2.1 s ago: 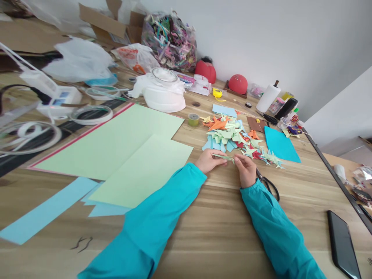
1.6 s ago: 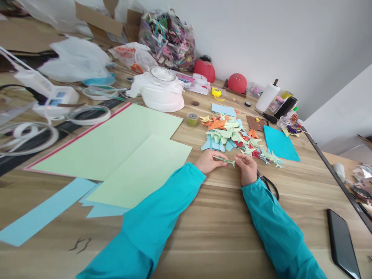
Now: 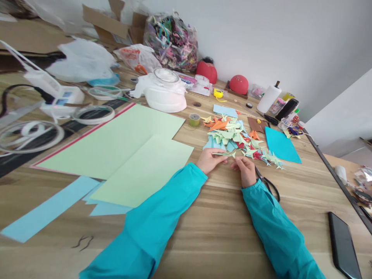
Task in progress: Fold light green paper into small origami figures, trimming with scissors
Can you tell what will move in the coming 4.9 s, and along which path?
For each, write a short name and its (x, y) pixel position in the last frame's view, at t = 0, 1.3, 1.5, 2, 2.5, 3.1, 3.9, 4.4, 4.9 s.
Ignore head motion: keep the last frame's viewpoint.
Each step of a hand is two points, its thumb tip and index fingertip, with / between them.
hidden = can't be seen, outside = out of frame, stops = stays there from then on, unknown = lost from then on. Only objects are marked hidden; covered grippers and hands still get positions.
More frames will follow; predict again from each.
small light green origami figure: (227, 155) (226, 156) (227, 156) (226, 160) (226, 174) (223, 179) (222, 174) stops
black scissors: (267, 184) (267, 184) (267, 184) (267, 184) (267, 184) (267, 184) (264, 183) (263, 185) (254, 222)
left hand: (230, 157)/(228, 153) (230, 162)/(230, 148) (233, 162)/(232, 156) (233, 168)/(230, 164) (230, 187)/(230, 181) (228, 184)/(229, 175) (227, 180)/(226, 171) stops
right hand: (236, 157)/(234, 162) (231, 163)/(229, 163) (230, 162)/(230, 161) (232, 166)/(229, 160) (230, 185)/(225, 179) (230, 188)/(225, 185) (265, 186)/(264, 179) (270, 194)/(267, 186) (255, 217)/(244, 198)

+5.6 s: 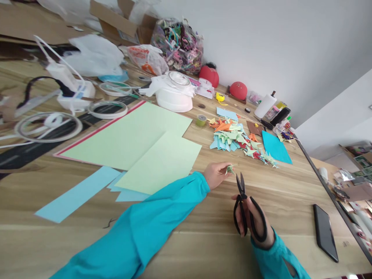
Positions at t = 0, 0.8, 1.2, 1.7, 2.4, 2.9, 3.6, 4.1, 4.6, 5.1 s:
left hand: (233, 174)/(234, 167) (233, 173)/(235, 172) stops
right hand: (247, 198)/(233, 197) (243, 197)/(232, 197) (241, 198)/(235, 212) (242, 197)/(238, 217) (241, 198)/(238, 219) (242, 199)/(234, 210) (247, 199)/(233, 203) stops

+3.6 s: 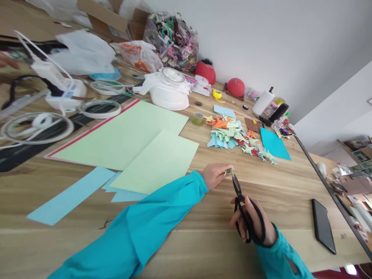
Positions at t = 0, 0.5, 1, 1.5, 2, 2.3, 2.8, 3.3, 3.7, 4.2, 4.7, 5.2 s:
black scissors: (245, 208) (245, 207) (246, 208) (246, 209) (246, 209) (247, 209) (247, 209) (247, 209) (247, 209) (251, 212) (240, 216) (237, 209)
right hand: (245, 196)/(231, 200) (249, 196)/(232, 203) (247, 197)/(232, 202) (243, 200)/(233, 202) (242, 200)/(233, 205) (242, 199)/(234, 206) (242, 198)/(235, 212) (242, 198)/(239, 216) (241, 198)/(237, 213) (246, 211)/(239, 199) (245, 212)/(227, 201) (237, 200)/(225, 197)

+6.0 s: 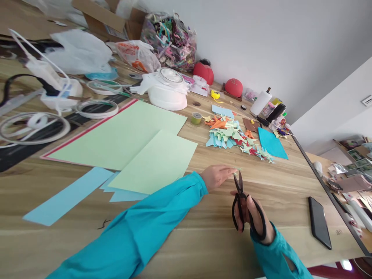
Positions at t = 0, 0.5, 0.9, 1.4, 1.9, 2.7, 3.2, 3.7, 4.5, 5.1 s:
black scissors: (245, 205) (246, 206) (246, 207) (246, 207) (248, 207) (247, 208) (247, 208) (248, 208) (248, 208) (252, 209)
right hand: (247, 197)/(231, 194) (245, 200)/(232, 193) (243, 202)/(231, 199) (243, 199)/(232, 201) (246, 198)/(233, 199) (243, 198)/(233, 202) (243, 198)/(233, 203) (243, 197)/(233, 204) (244, 196)/(234, 205) (246, 198)/(237, 204)

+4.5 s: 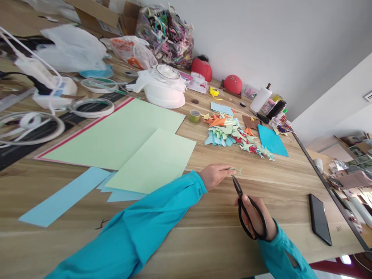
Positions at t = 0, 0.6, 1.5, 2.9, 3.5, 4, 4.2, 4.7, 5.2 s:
small light green origami figure: (235, 170) (233, 166) (226, 160) (229, 164) (226, 160) (226, 157) (225, 158) stops
black scissors: (247, 206) (251, 208) (263, 177) stops
left hand: (229, 174)/(237, 172) (229, 172)/(236, 168) (227, 164)/(229, 160) (228, 165)/(234, 161) (227, 164)/(228, 160) (229, 159)/(225, 155) (229, 162)/(226, 156) (227, 164)/(228, 162) (227, 164)/(227, 162)
right hand: (243, 194)/(233, 203) (245, 196)/(237, 203) (237, 171)/(235, 170) (231, 166)/(228, 164) (240, 162)/(239, 162) (231, 163)/(230, 160) (230, 163)/(228, 163) stops

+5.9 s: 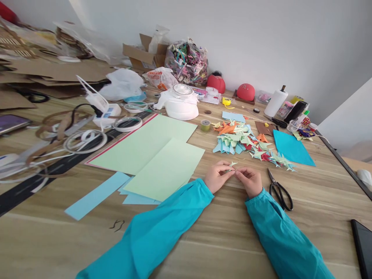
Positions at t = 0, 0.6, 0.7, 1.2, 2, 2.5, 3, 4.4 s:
right hand: (235, 172)/(236, 173) (240, 169)/(238, 175) (241, 167)/(239, 176) (234, 173)/(234, 175) (245, 164)/(246, 168) (235, 172)/(234, 175) (234, 172)/(234, 174) (235, 176)/(232, 179)

